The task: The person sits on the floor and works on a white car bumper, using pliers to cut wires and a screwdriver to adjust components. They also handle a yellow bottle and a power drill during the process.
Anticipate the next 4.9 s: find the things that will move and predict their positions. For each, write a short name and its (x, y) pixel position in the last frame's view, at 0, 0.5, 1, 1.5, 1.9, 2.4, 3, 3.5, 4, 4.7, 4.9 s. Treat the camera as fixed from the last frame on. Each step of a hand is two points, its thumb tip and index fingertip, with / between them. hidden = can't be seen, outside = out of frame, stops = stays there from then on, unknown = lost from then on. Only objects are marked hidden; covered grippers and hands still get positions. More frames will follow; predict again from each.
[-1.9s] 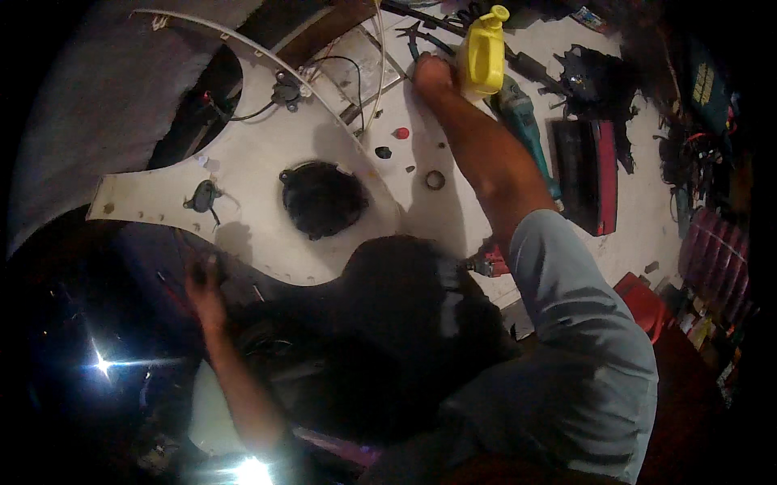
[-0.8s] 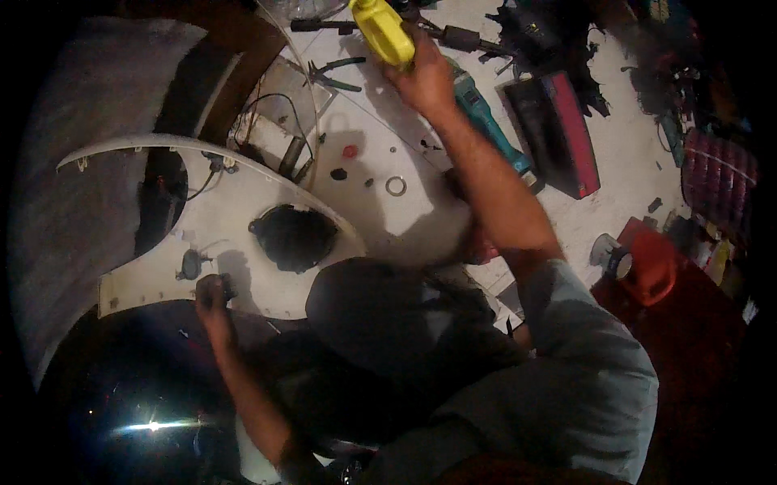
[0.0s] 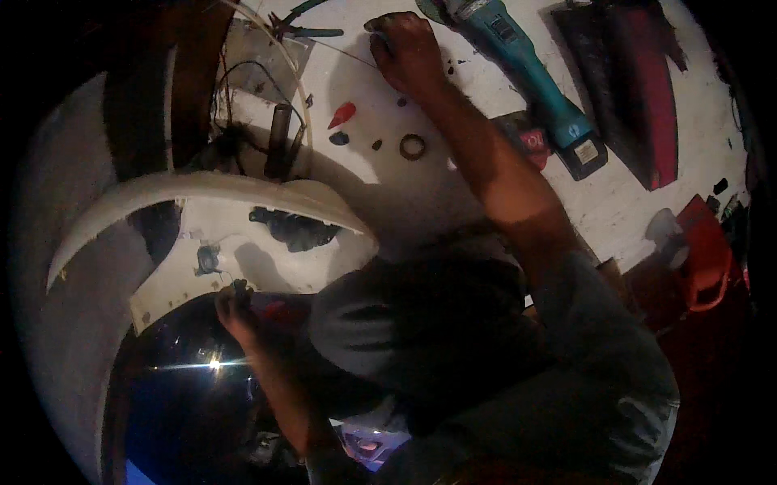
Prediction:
blue-handled long-nose pliers: hidden hidden hidden hidden hidden hidden hidden hidden (154, 377) (205, 299) (211, 303)
small blue connector: hidden hidden hidden hidden hidden hidden hidden hidden (236, 295) (223, 320) (225, 316)
left hand: (242, 295)/(235, 287) (238, 281)/(233, 271) (240, 285)/(238, 278) (246, 241)/(247, 234) (241, 276)/(237, 266) (260, 281)/(254, 274) (261, 296)/(251, 288) (245, 279)/(239, 272) (217, 296)/(216, 278) (209, 323)/(208, 306) (216, 316)/(212, 302)
right hand: (377, 43)/(373, 28) (378, 50)/(371, 30) (383, 46)/(378, 27) outside (251, 258)/(228, 237) (279, 311)/(274, 298) (303, 268)/(296, 257) (259, 334)/(256, 311) (193, 407)/(164, 362) (237, 295)/(202, 303) (237, 300)/(208, 305)

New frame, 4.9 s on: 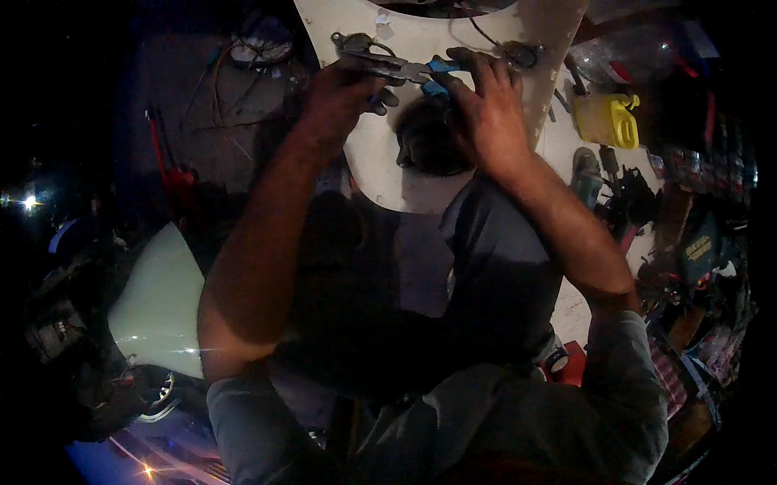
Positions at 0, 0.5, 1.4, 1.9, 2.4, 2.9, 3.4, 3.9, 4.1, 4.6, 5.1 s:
blue-handled long-nose pliers: (420, 73) (432, 98) (437, 76) (419, 79) (420, 81) (419, 87) (453, 68) (370, 49) (373, 50) (401, 30) (431, 22)
short black wire of a small lamp fitting: (384, 47) (384, 47) (384, 47) (384, 47) (384, 47) (384, 47) (384, 47) (382, 64) (381, 71) (385, 53) (407, 43)
left hand: (382, 79)/(387, 69) (386, 90)/(391, 79) (376, 68)/(380, 62) (390, 82)/(390, 69) (392, 80)/(394, 71) (389, 80)/(394, 75) (383, 84)/(380, 82) (375, 88)/(372, 83) (376, 90)/(374, 83) (388, 91)/(379, 91) (410, 57)/(399, 49)
right hand: (459, 113)/(445, 75) (449, 120)/(434, 114) (475, 129)/(463, 87) (464, 116)/(451, 86) (462, 117)/(452, 90) (449, 142)/(427, 124) (454, 112)/(446, 91) (388, 79)/(388, 62) (394, 80)/(390, 64) (397, 66)/(399, 58) (418, 52)/(416, 46)

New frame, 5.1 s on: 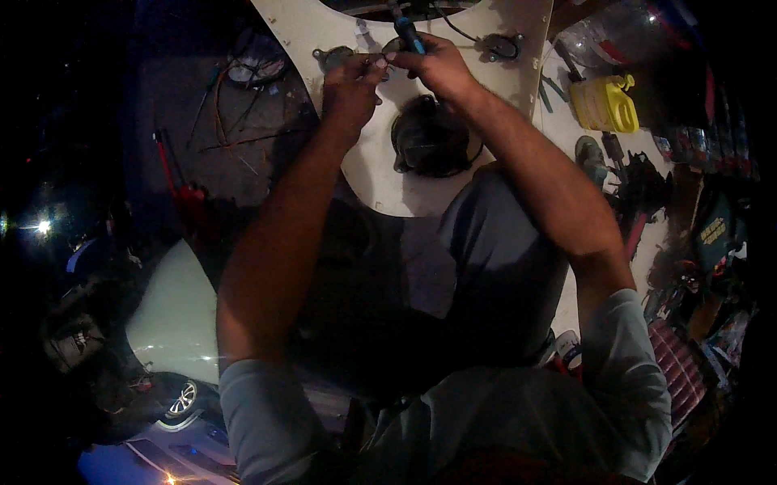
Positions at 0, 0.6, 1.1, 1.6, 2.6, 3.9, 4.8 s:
blue-handled long-nose pliers: (404, 27) (391, 47) (386, 50) (393, 64) (546, 176) hidden hidden
short black wire of a small lamp fitting: (386, 51) hidden hidden hidden hidden (373, 80) (368, 67)
left hand: (386, 65)/(378, 58) (353, 73)/(361, 46) (348, 75)/(357, 50) (363, 56)/(357, 59) (357, 73)/(362, 68) (357, 93)/(365, 78) (354, 80)/(363, 65)
right hand: (394, 59)/(393, 53) (428, 81)/(418, 54) (422, 81)/(412, 56) (422, 99)/(411, 93) (543, 190)/(545, 184) (376, 62)/(368, 51) (380, 65)/(386, 56)

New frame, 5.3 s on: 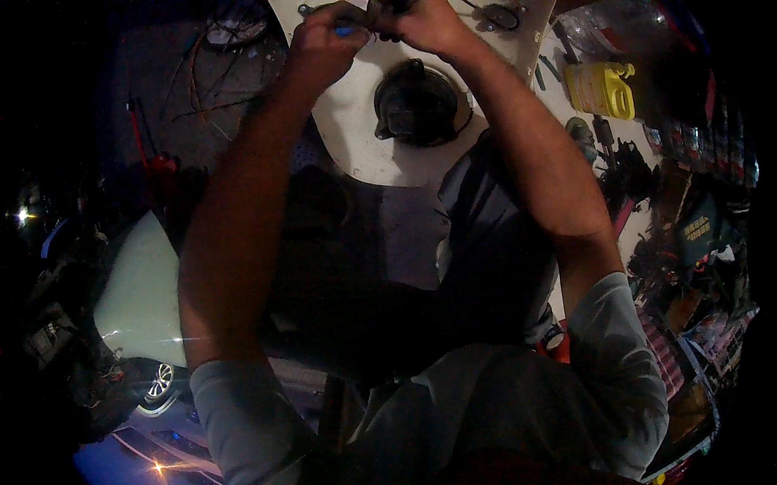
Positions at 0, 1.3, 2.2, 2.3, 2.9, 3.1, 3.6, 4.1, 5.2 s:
small blue connector: (345, 30) (342, 29) (341, 35) (341, 36) (338, 35) (328, 33) (326, 36) hidden hidden
short black wire of a small lamp fitting: (369, 27) (371, 26) (367, 33) (367, 31) (367, 31) (353, 24) (346, 24) (331, 43) (339, 34)
left hand: (357, 37)/(364, 29) (357, 37)/(360, 27) (358, 39)/(350, 23) (355, 40)/(347, 25) (357, 40)/(347, 26) (354, 34)/(346, 23) (347, 41)/(336, 27) (335, 52)/(324, 58) (352, 41)/(340, 50)
right hand: (380, 15)/(383, 13) (389, 28)/(381, 13) (378, 34)/(372, 30) (380, 33)/(372, 27) (379, 32)/(372, 31) (372, 33)/(363, 16) (364, 41)/(362, 23) (509, 7)/outside (648, 178)/(613, 137)

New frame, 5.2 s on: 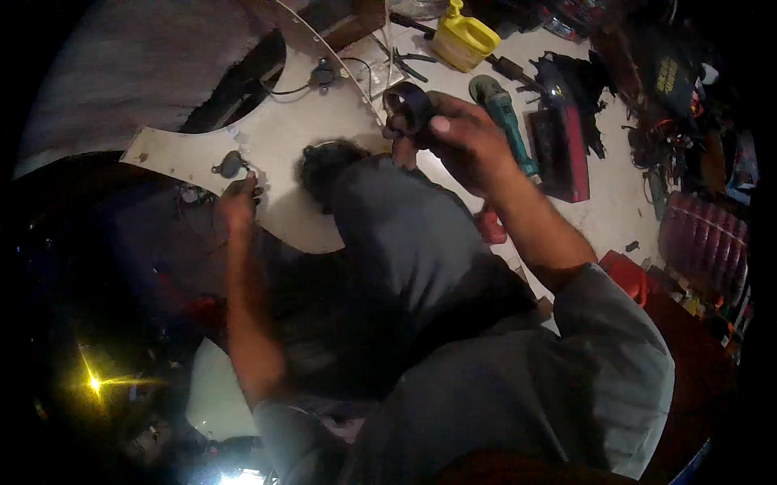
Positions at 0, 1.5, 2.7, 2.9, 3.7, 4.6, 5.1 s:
roll of black electrical tape: (407, 107) (268, 212) (266, 192) (260, 218) (265, 229) (290, 158) (296, 159)
short black wire of a small lamp fitting: (249, 169) (181, 234) (181, 234) (181, 234) (181, 234) (258, 157) (259, 156)
left hand: (253, 173)/(254, 180) (249, 227)/(246, 179) (256, 257)/(231, 252) (246, 251)/(221, 245) (259, 246)/(241, 241) (285, 175)/(275, 172) (282, 177)/(266, 171)
right hand: (438, 123)/(403, 115) (305, 241)/(297, 209) (289, 230)/(274, 198) (286, 246)/(266, 211) (292, 266)/(270, 234) (286, 156)/(287, 156) (291, 156)/(295, 157)

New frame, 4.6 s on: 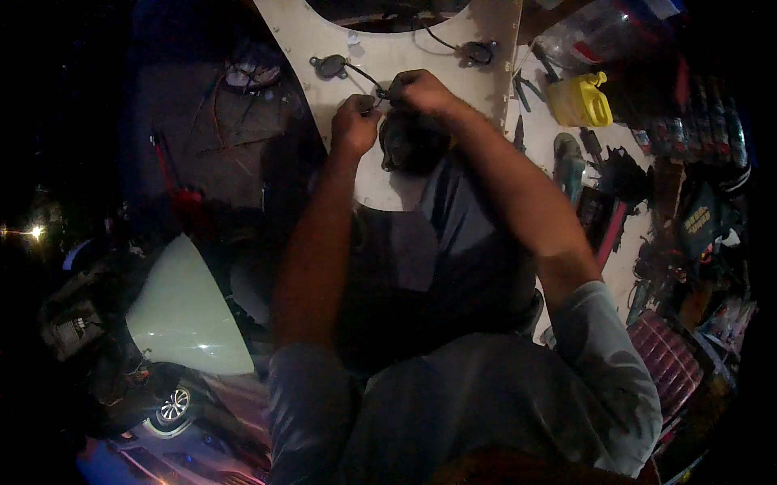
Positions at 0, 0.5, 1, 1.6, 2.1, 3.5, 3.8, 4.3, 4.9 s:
roll of black electrical tape: (395, 97) (396, 102) (396, 105) hidden hidden (385, 106) (384, 104) (462, 149) (518, 190)
short black wire of a small lamp fitting: (365, 76) (368, 76) (368, 79) (356, 73) (352, 74) (356, 75) (353, 74) (360, 79) (344, 84)
left hand: (380, 110)/(369, 101) (380, 109)/(368, 94) (383, 114)/(378, 106) (378, 103)/(381, 105) (359, 104)/(352, 104) (361, 101)/(354, 102) (361, 100)/(356, 106) (372, 103)/(370, 104) (341, 105)/(341, 108)
right hand: (393, 94)/(391, 94) (396, 96)/(395, 99) (390, 101)/(390, 101) (385, 104)/(386, 106) (375, 86)/(371, 90) (360, 89)/(362, 98) (362, 92)/(361, 96) (381, 83)/(379, 85) (521, 189)/(523, 175)

